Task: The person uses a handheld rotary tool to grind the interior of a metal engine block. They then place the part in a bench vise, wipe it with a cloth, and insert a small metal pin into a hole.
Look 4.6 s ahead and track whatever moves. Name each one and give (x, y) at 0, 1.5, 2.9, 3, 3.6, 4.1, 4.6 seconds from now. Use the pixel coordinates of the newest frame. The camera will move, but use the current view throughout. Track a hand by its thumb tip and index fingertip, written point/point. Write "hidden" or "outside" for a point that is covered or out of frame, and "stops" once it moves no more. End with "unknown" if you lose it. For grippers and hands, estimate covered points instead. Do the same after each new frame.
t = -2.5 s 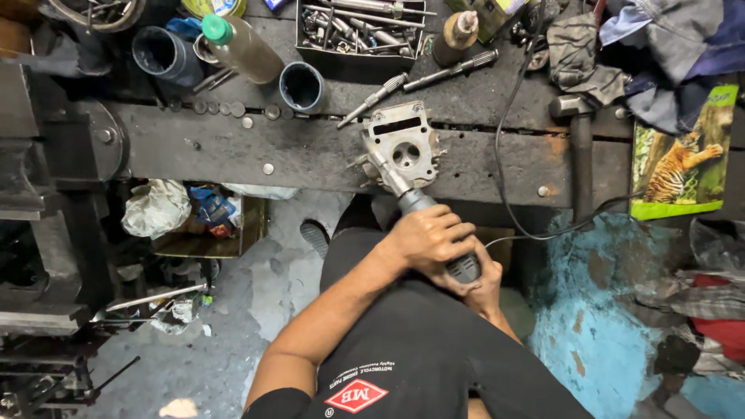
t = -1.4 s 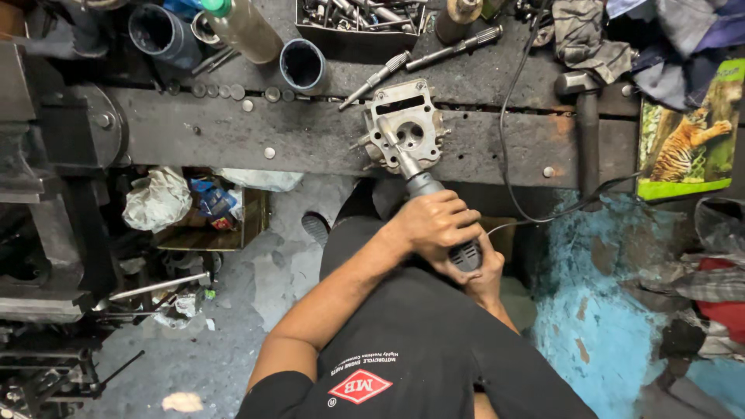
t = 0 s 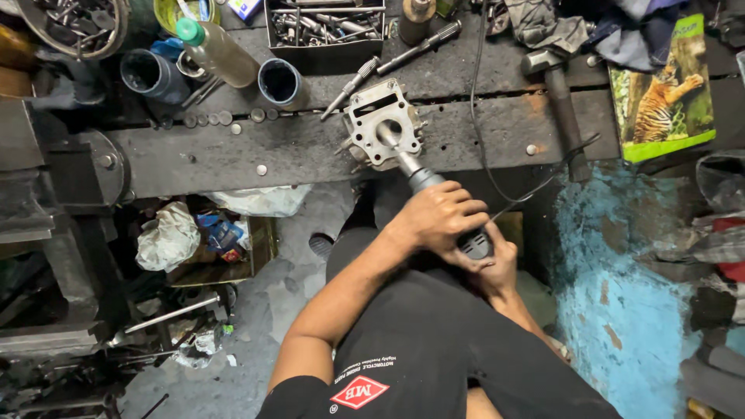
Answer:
grey electric rotary tool: (433, 192) (369, 159) (472, 120) (472, 122) (467, 112) (473, 105) (471, 97)
left hand: (478, 262)/(477, 217) (379, 180)/(355, 133) (379, 172)/(347, 132) (379, 172)/(347, 132) (379, 175)/(346, 134) (378, 171)/(345, 131) (377, 170)/(347, 127)
right hand: (461, 242)/(475, 217) (428, 187)/(402, 133) (491, 187)/(484, 141) (492, 190)/(479, 142) (495, 180)/(471, 126) (484, 177)/(484, 115) (456, 157)/(458, 131)

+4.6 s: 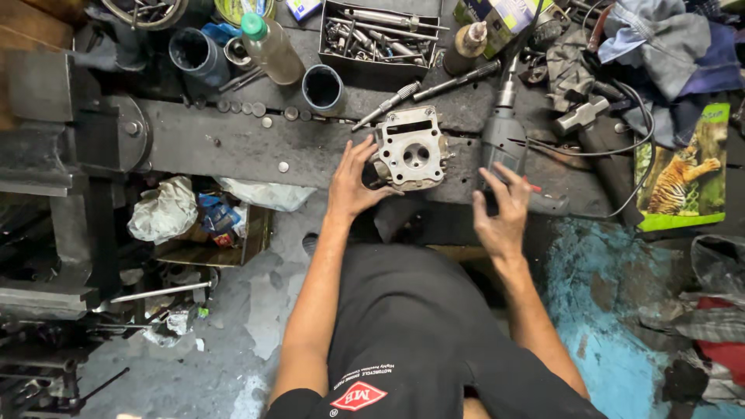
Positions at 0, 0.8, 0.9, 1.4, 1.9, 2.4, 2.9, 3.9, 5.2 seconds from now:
metal engine cylinder head: (411, 149) (418, 158) (416, 159) (420, 168) (413, 166) (426, 182) (406, 205) (217, 100) (348, 220)
left hand: (394, 190)/(375, 144) (394, 181)/(379, 157) (392, 178)/(378, 163) (385, 180)/(379, 172) (380, 172)/(366, 177) (383, 191)/(376, 204) (370, 241)/(371, 249) (204, 180)/(169, 168) (310, 226)/(340, 224)
right hand: (474, 195)/(483, 171) (453, 183)/(465, 151) (451, 181)/(463, 144) (454, 187)/(454, 144) (447, 184)/(455, 160) (467, 174)/(477, 178) (443, 172)/(452, 176) (262, 114)/(255, 111) (332, 174)/(331, 179)

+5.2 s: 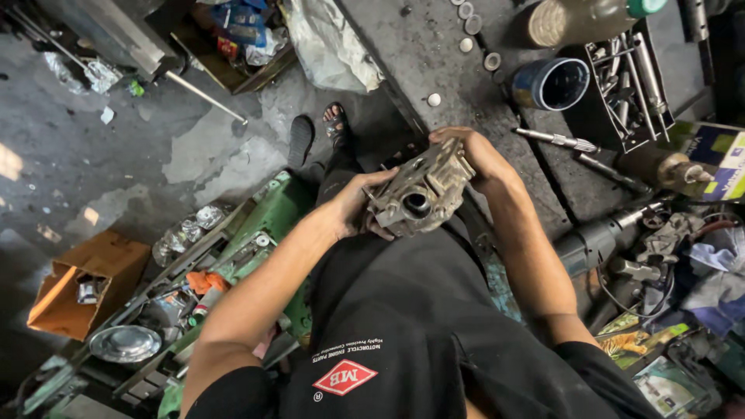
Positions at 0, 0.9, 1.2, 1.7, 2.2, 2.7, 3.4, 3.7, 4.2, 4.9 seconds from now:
metal engine cylinder head: (421, 190) (424, 243) (407, 229) (412, 166) (377, 144) (319, 79) outside outside outside outside
steel vise handle rod: (207, 99) (207, 99) (207, 99) (207, 99) (207, 99) (207, 99) (207, 99) (207, 99) (207, 99) (237, 98)
left hand: (393, 168)/(416, 189) (384, 208)/(427, 181) (365, 188)/(412, 168) (377, 161)/(368, 116) (329, 197)/(304, 114) (313, 161)/(250, 91) (264, 58)/(218, 35) (226, 4)/outside (215, 7)/outside (263, 111)/(285, 109)
right hand: (441, 137)/(434, 138) (471, 247)/(492, 232) (455, 227)/(472, 212) (476, 176)/(461, 131) (449, 137)/(425, 114) (375, 77)/(370, 59) outside outside outside outside

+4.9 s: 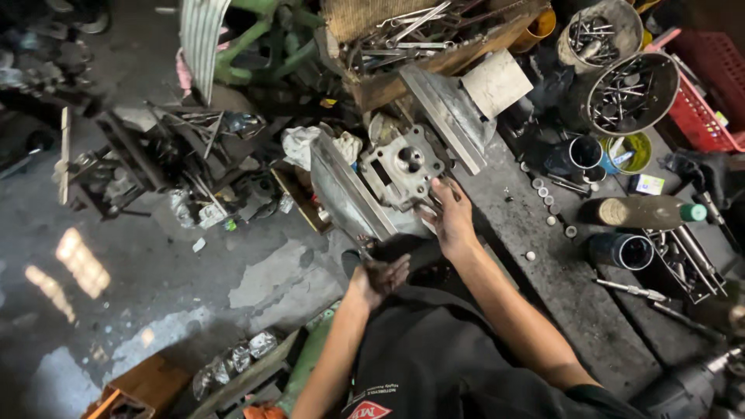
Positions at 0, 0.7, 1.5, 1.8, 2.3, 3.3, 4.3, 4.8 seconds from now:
metal engine cylinder head: (404, 166) (413, 181) (408, 170) (402, 162) stops
steel vise handle rod: (359, 248) (294, 183) (332, 232) (302, 182) (316, 199) (342, 228) (321, 218) (321, 212)
left hand: (382, 259)/(396, 258) (259, 132)/(286, 150) (364, 204)/(372, 197) (247, 122)/(305, 120) (398, 255)/(386, 245) (402, 277)/(395, 273) (355, 276)/(378, 263) (378, 203)/(374, 203)
right hand: (437, 182)/(434, 178) (446, 197)/(455, 190) (430, 201)/(447, 169) (427, 195)/(441, 168) (424, 194)/(445, 166) (418, 197)/(442, 167) (420, 195)/(444, 174) (419, 197)/(444, 175)

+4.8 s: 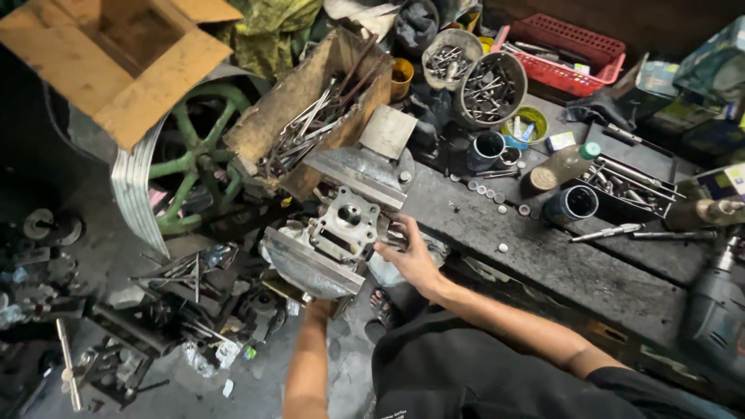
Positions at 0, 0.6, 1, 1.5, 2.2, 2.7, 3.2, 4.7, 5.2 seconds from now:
steel vise handle rod: (309, 300) (263, 275) (340, 304) (338, 307) (334, 311) (315, 299) (269, 270) (335, 295) (340, 304)
left hand: (354, 267)/(353, 269) (180, 251)/(216, 248) (413, 310)/(402, 305) (345, 268)/(364, 255) (416, 341)/(402, 339) (339, 246)/(355, 244) (207, 233)/(236, 219) (398, 296)/(386, 284) (392, 295)/(390, 289)
right hand: (377, 246)/(389, 218) (379, 247)/(389, 216) (381, 247)/(391, 216) (391, 248)/(391, 216) (395, 248)/(392, 219) (397, 251)/(393, 221) (393, 253)/(390, 219) (398, 258)/(394, 219) (428, 163)/(426, 146)

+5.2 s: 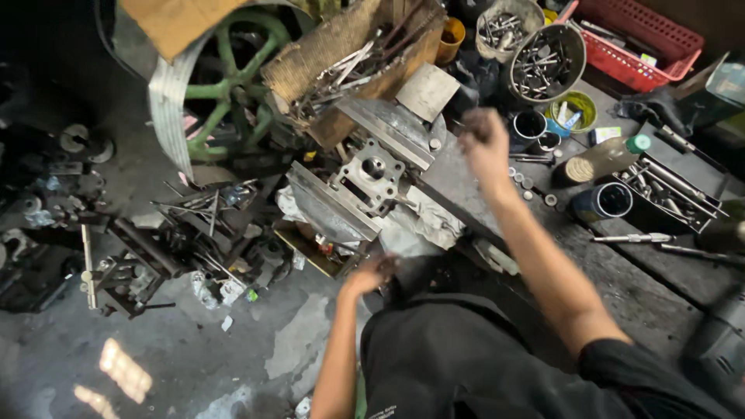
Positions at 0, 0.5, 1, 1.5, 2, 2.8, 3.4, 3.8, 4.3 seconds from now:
steel vise handle rod: (347, 262) (338, 242) (355, 256) hidden hidden hidden (344, 248) stops
dark grey cloth: hidden outside (446, 110) (419, 224) (409, 288) (475, 139) (366, 168) (371, 167) (421, 120)
left hand: (399, 263)/(398, 258) (377, 281)/(382, 273) (352, 275)/(355, 263) (344, 268)/(355, 230) (372, 295)/(348, 229) (449, 281)/(446, 256) (446, 297)/(447, 277) (459, 288)/(452, 268) (392, 305)/(387, 286)
right hand: (463, 135)/(464, 116) outside unknown

